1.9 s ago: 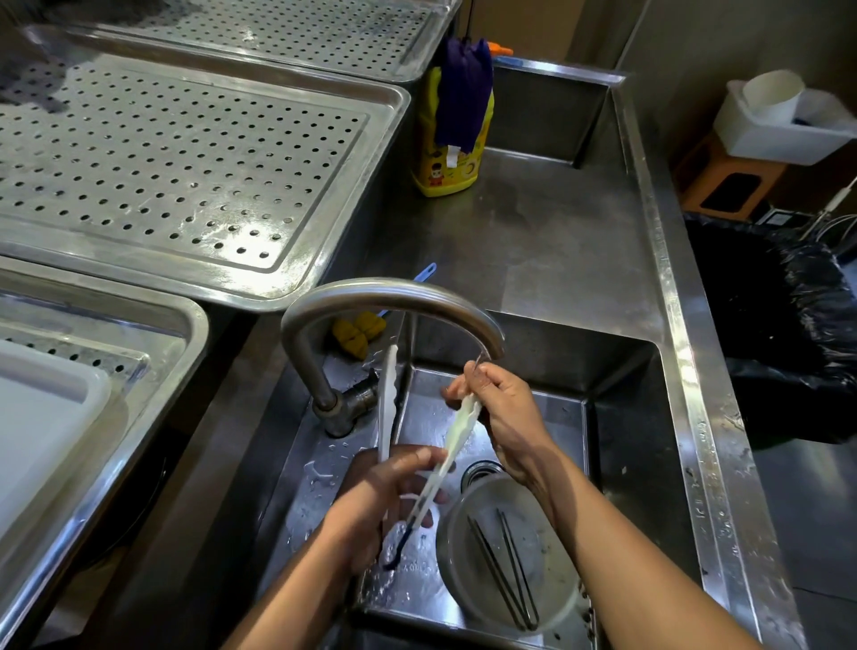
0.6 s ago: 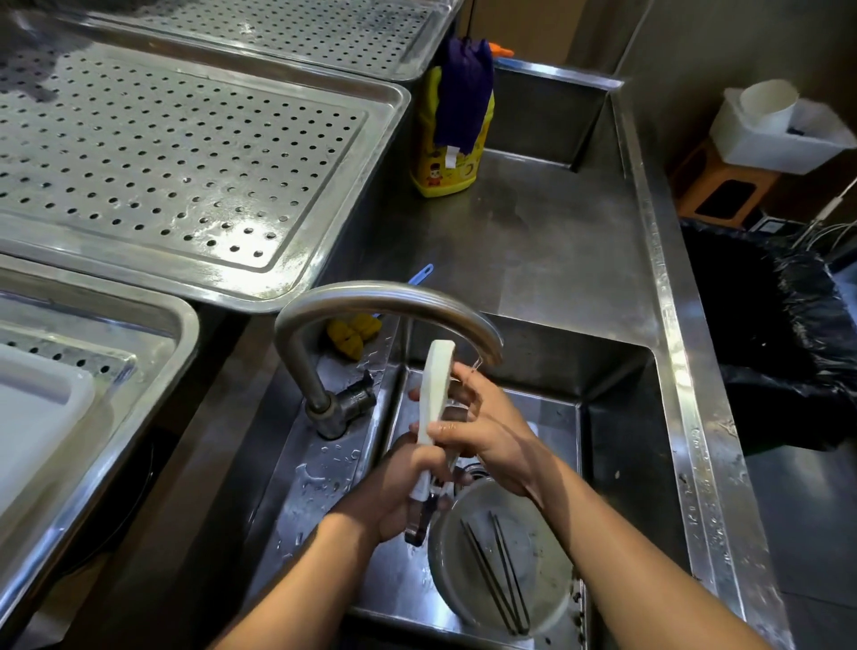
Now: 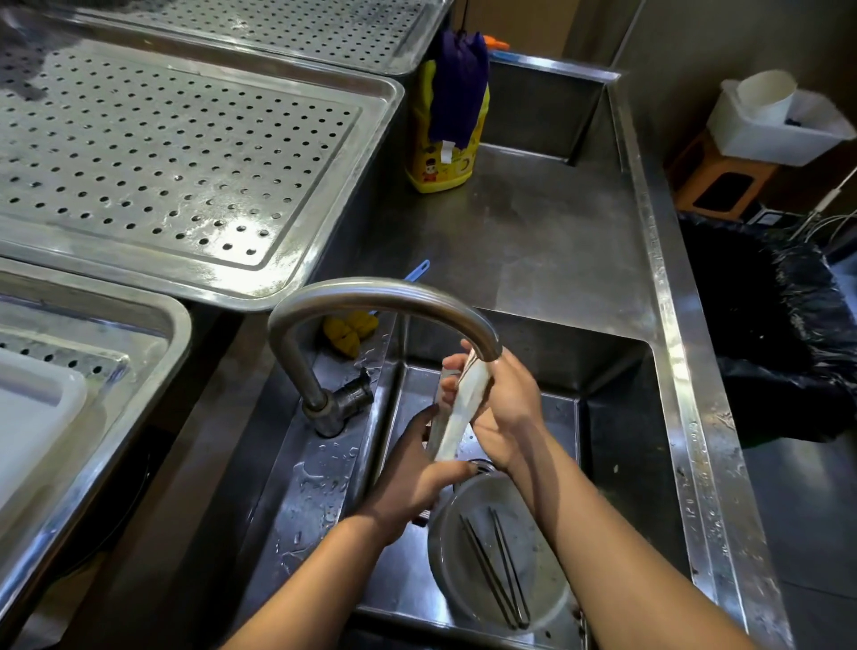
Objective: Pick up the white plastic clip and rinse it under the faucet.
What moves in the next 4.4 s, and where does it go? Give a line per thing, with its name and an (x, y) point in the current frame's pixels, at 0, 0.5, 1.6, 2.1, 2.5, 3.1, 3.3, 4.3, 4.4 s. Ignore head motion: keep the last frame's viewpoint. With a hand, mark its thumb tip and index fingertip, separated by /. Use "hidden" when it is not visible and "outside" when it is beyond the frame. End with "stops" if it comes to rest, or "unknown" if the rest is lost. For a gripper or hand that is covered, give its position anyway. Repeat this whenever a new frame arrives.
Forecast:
white plastic tongs: (453, 426) (438, 429) (433, 437) (450, 394) (437, 343) (454, 371) (447, 366) (453, 385) (444, 371)
left hand: (474, 464)/(468, 412) (466, 469)/(447, 427) (460, 431)/(457, 440) (454, 390)/(480, 389) (432, 337)/(459, 350) (471, 354)/(475, 352) (468, 370)/(456, 366) (422, 304)/(424, 325) (406, 305)/(414, 314)
right hand: (468, 353)/(456, 351) (480, 340)/(440, 367) (464, 333)/(447, 356) (441, 409)/(455, 374) (425, 358)/(439, 343) (475, 389)/(473, 359) (479, 390)/(476, 358) (442, 417)/(476, 394) (441, 409)/(479, 352)

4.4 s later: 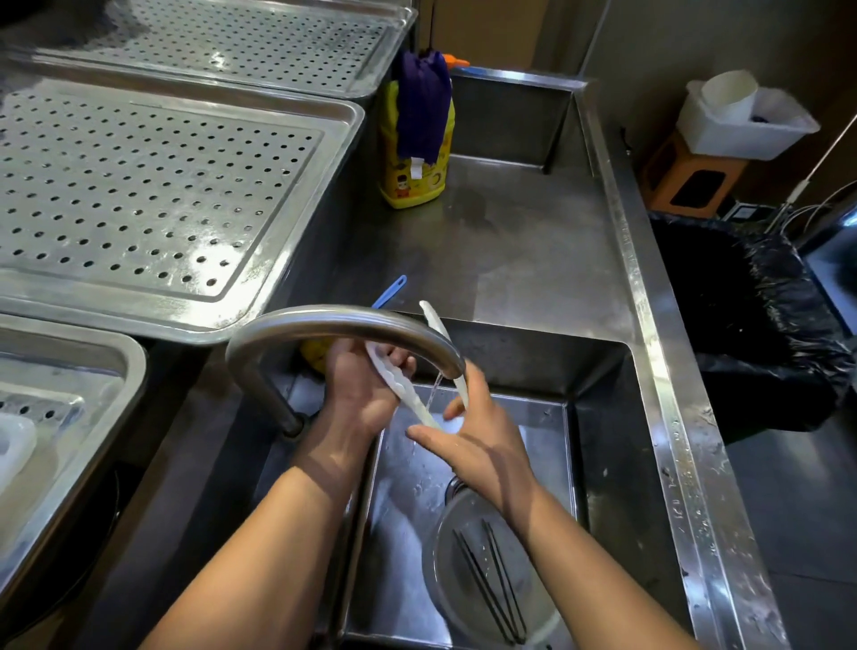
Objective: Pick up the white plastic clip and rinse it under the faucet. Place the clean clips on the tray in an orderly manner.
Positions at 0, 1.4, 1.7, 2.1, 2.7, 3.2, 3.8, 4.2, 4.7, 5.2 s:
white plastic tongs: (426, 386) (493, 568) (489, 583) (490, 580) (490, 580) (490, 580) (490, 580) (490, 580) (498, 592) (457, 561)
metal tongs: (491, 584) (491, 584) (491, 584) (491, 584) (491, 584) (491, 584) (491, 584) (491, 584) (513, 584) (496, 579)
left hand: (376, 325)/(383, 334) (321, 509)/(316, 472) (326, 519)/(316, 475) (327, 523)/(317, 475) (330, 520)/(318, 477) (328, 523)/(318, 476) (416, 567)/(422, 537) (492, 584)/(486, 593) (495, 580)/(491, 596) (460, 555)/(462, 568)
right hand: (415, 428)/(452, 366) (482, 581)/(521, 570) (456, 525)/(461, 511) (347, 401)/(346, 392) (335, 396)/(332, 400) (367, 426)/(362, 413) (545, 586)/(536, 591) (535, 597)/(531, 582) (531, 595)/(534, 601) (476, 587)/(502, 574)

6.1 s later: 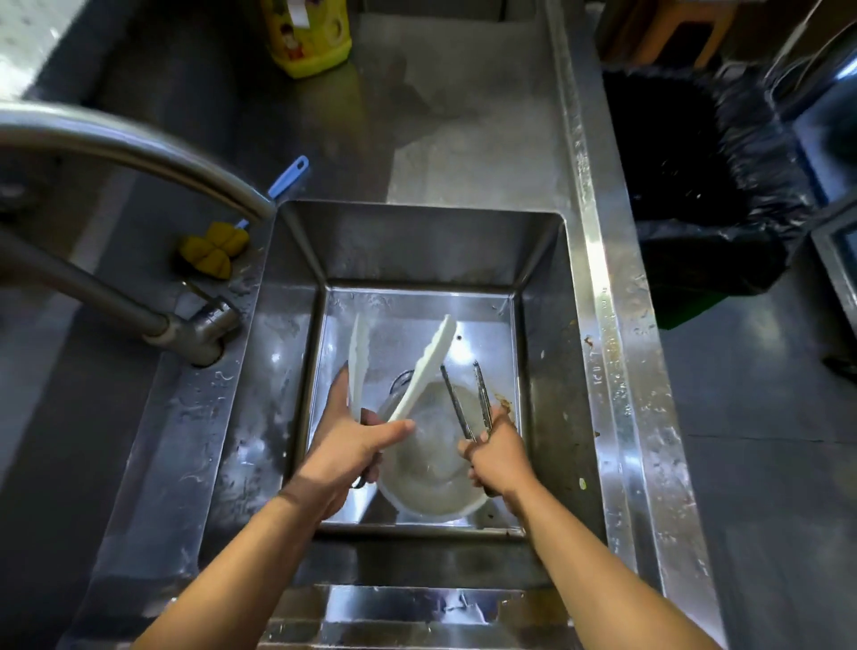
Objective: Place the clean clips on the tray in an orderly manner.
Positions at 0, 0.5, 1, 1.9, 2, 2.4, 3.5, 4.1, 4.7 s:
white plastic tongs: (388, 395) (313, 351) outside outside outside outside outside outside outside
metal tongs: (469, 413) (468, 346) (24, 378) hidden hidden outside outside outside outside
metal tongs: (474, 413) (475, 345) (69, 361) hidden outside outside outside outside outside
left hand: (413, 425)/(368, 369) (341, 437)/(217, 302) unknown
right hand: (463, 443)/(478, 412) (457, 391)/(468, 364) (59, 441)/(48, 405) unknown

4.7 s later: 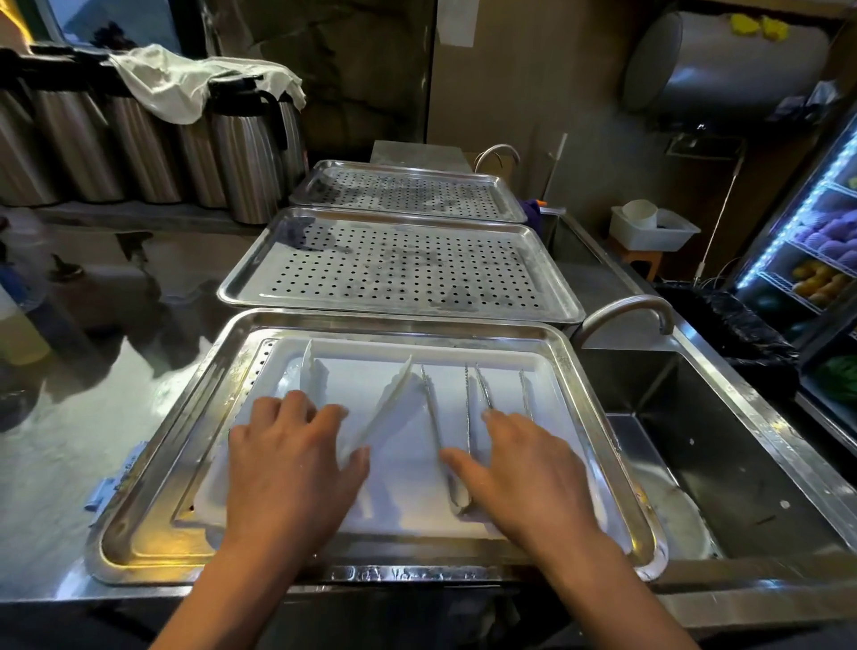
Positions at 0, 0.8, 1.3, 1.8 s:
left hand: (358, 459)/(339, 430) (344, 469)/(336, 444) (364, 452)/(358, 436) (371, 458)/(362, 439)
right hand: (444, 447)/(482, 434) (491, 436)/(523, 411) (488, 437)/(509, 418) (488, 436)/(510, 404)

